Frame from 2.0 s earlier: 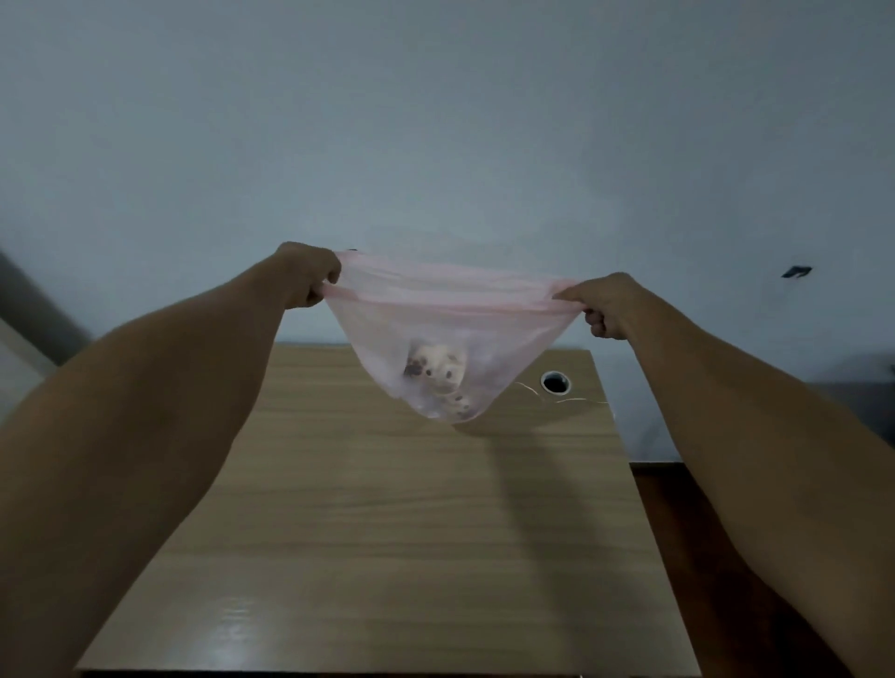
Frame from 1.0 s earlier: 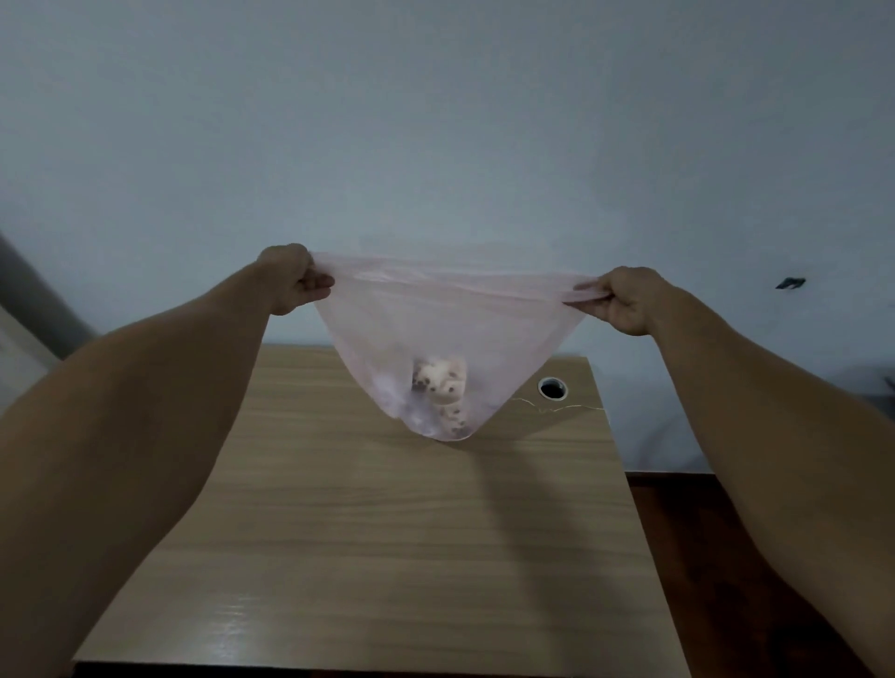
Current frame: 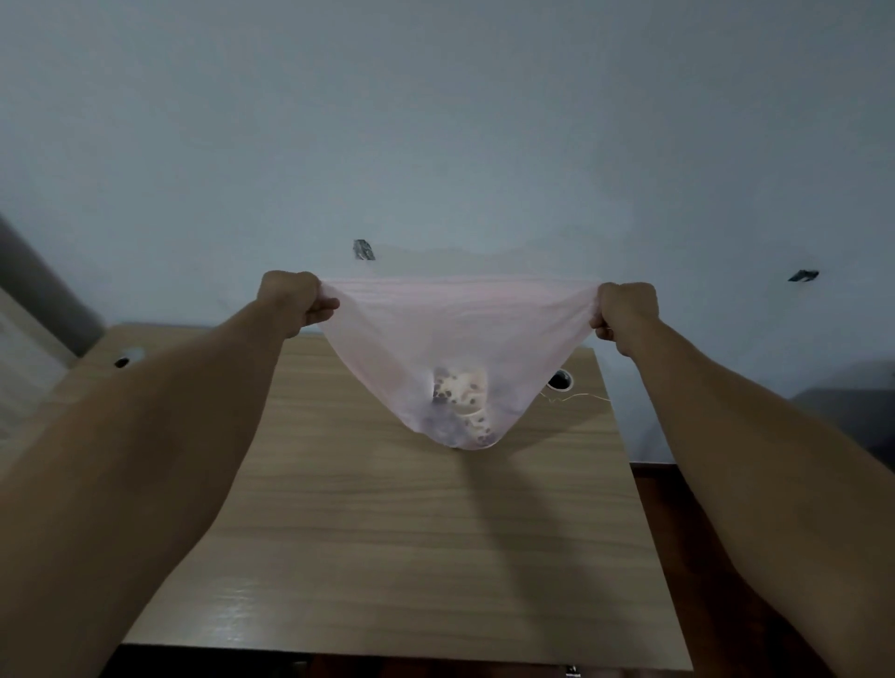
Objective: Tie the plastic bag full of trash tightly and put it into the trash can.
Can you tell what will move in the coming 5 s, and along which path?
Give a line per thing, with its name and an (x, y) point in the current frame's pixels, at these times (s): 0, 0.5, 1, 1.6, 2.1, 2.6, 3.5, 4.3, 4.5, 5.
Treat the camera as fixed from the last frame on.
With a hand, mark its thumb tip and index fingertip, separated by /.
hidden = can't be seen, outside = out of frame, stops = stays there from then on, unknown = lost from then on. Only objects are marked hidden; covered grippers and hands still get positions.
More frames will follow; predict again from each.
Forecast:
pink plastic trash bag: (459, 358) (460, 379) (462, 388) (454, 402) (450, 407) (446, 416) (462, 421) (447, 424) (451, 432) (459, 426)
left hand: (312, 293)/(316, 290) (457, 330)/(449, 285) (458, 322)/(449, 345) (443, 335)/(438, 356) (444, 342)/(434, 360) (442, 383)/(434, 378) (456, 383)/(439, 399) (437, 362)/(432, 370) (467, 346)/(466, 354) (440, 332)/(448, 341)
right hand: (610, 299)/(603, 305) (603, 311)/(596, 318) (489, 348)/(484, 322) (480, 361)/(483, 355) (475, 362)/(476, 353) (463, 356)/(466, 368) (452, 363)/(460, 349) (469, 385)/(492, 350) (481, 394)/(499, 358) (482, 346)/(500, 330)

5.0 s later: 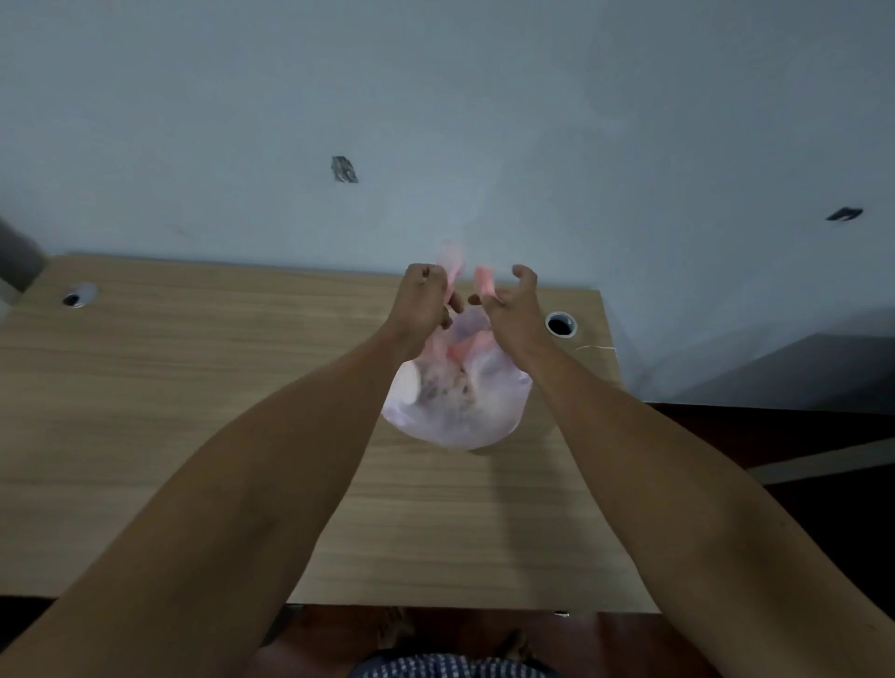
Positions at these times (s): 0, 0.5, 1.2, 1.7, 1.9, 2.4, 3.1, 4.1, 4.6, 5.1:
pink plastic trash bag: (457, 383) (460, 385) (459, 381) (462, 379) (459, 377) (462, 374) (445, 358) (427, 357) (441, 364) (443, 353)
left hand: (437, 276)/(446, 287) (479, 292)/(474, 311) (441, 293)/(441, 310) (488, 325)/(460, 316) (480, 312)/(454, 304) (470, 288)/(465, 300) (447, 292)/(453, 309) (409, 319)/(388, 321) (410, 321)/(389, 317) (421, 321)/(404, 318)
right hand: (485, 293)/(505, 274) (475, 311)/(480, 279) (477, 288)/(477, 296) (502, 299)/(500, 298) (495, 283)/(499, 290) (520, 255)/(507, 291) (458, 311)/(469, 331) (472, 340)/(493, 351) (477, 292)/(480, 311) (480, 304)/(486, 319)

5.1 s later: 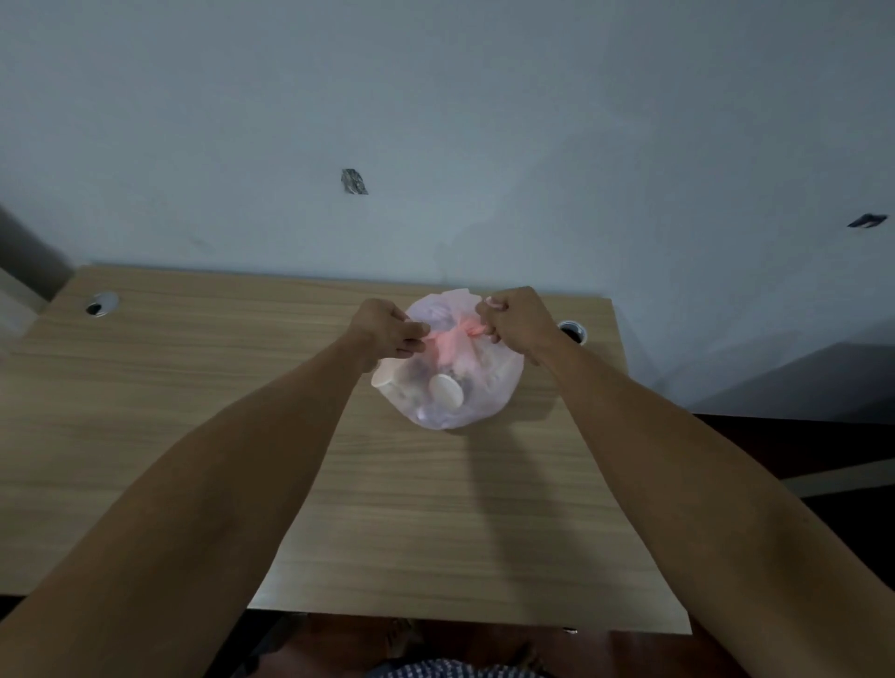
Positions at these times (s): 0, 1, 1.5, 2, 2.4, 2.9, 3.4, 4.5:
pink plastic trash bag: (449, 363) (447, 359) (458, 364) (453, 371) (446, 376) (460, 381) (471, 370) (434, 370)
left hand: (427, 331)/(410, 328) (446, 285)/(448, 283) (459, 286)/(463, 291) (470, 304)/(469, 304) (448, 295)/(444, 309) (464, 315)/(448, 308) (479, 304)/(454, 298) (410, 314)/(382, 321)
right hand: (486, 315)/(493, 329) (474, 303)/(476, 301) (494, 290)/(475, 290) (464, 306)/(487, 296) (450, 296)/(462, 292) (487, 292)/(486, 296) (518, 284)/(509, 293) (477, 332)/(488, 338)

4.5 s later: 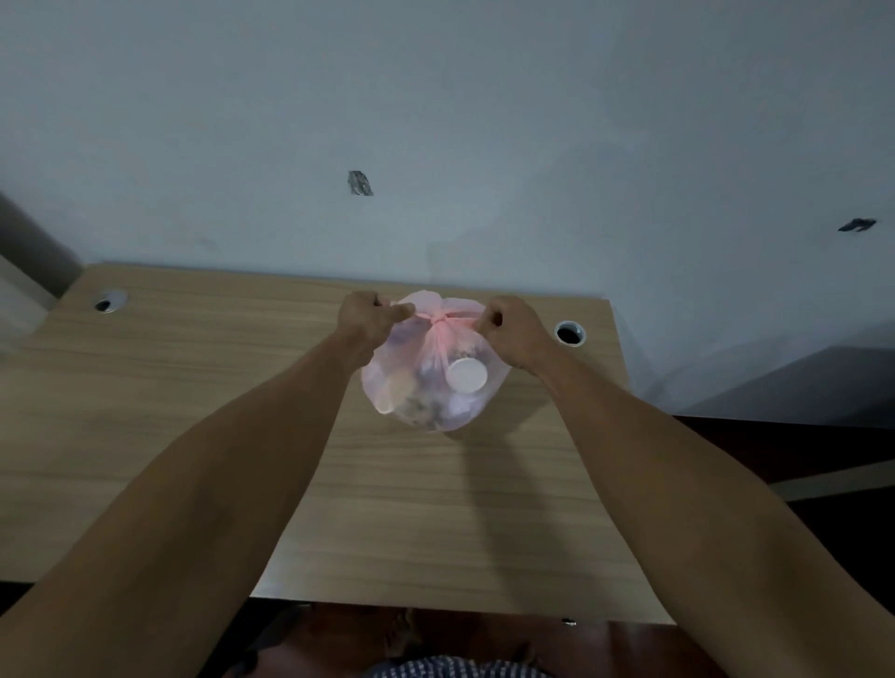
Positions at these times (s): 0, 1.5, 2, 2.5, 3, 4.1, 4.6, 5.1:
pink plastic trash bag: (438, 363) (359, 411) outside hidden hidden outside outside outside
left hand: (415, 309)/(388, 315) (291, 400)/(292, 392) outside unknown
right hand: (480, 328)/(491, 333) (432, 378)/(417, 387) outside/(22, 403) unknown

